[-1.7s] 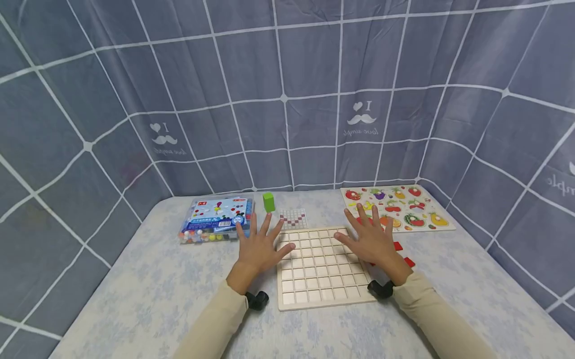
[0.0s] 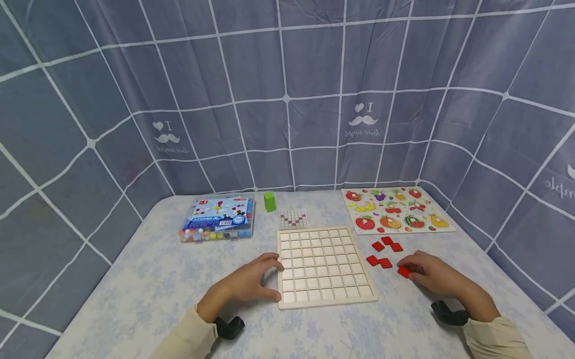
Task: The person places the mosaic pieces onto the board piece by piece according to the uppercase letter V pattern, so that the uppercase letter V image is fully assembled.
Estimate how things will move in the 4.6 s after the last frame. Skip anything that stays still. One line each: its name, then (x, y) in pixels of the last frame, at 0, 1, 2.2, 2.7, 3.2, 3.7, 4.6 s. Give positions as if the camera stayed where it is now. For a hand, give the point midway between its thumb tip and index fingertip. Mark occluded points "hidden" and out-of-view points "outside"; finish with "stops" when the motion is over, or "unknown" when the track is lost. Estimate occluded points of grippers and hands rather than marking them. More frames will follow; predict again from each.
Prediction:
red square mosaic tile: (404, 271) (385, 260) (287, 252) stops
right hand: (400, 275) (384, 265) (287, 253) (285, 256) (284, 257) (284, 256) (341, 237)

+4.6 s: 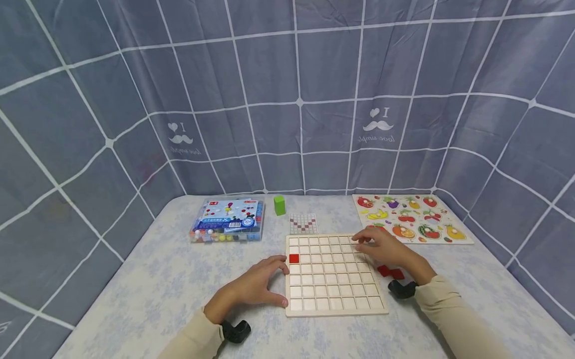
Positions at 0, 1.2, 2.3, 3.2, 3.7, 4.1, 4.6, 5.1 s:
red square mosaic tile: (399, 251) (399, 251) (401, 250) (402, 250) (400, 250) (390, 248) (343, 245) (307, 262)
right hand: (351, 245) (399, 252) (400, 253) (401, 255) (398, 254) (386, 251) (339, 248) (303, 263)

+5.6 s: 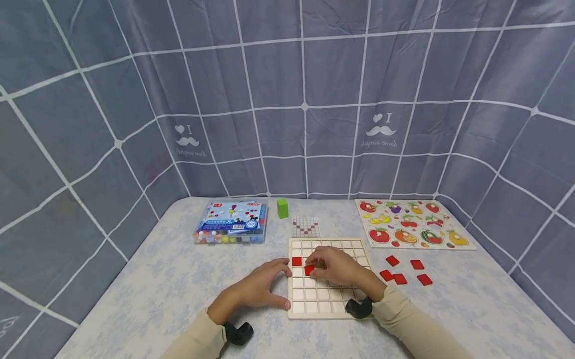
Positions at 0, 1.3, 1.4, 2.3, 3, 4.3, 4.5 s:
right hand: (305, 272) (305, 273) (305, 273) (306, 274) (305, 272) (425, 285) (425, 286)

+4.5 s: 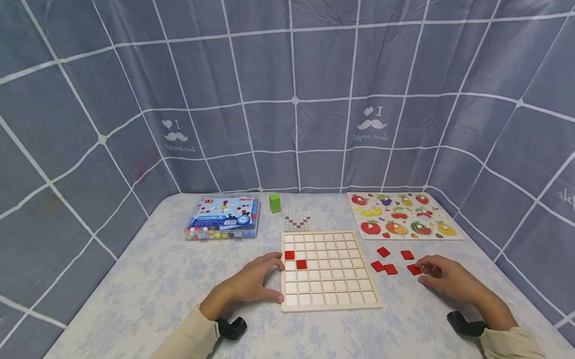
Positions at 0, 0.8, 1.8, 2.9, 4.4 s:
red square mosaic tile: (414, 269) (414, 271) (414, 272) (414, 269) (313, 272)
right hand: (415, 276) (415, 276) (414, 275) (413, 274) (312, 276)

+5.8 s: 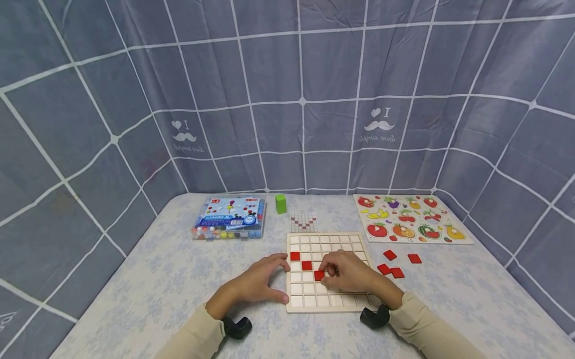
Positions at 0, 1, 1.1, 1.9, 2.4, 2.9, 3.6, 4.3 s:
right hand: (319, 279) (318, 280) (318, 280) (384, 268) (395, 276) stops

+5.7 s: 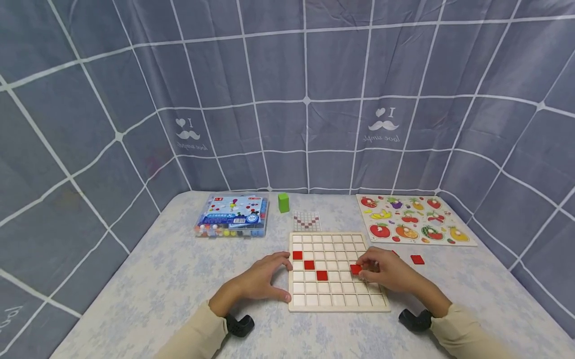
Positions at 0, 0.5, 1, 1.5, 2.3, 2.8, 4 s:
red square mosaic tile: (356, 269) (334, 284) stops
right hand: (355, 273) (334, 287) (336, 289) (336, 290) (334, 291) (334, 289) (413, 262)

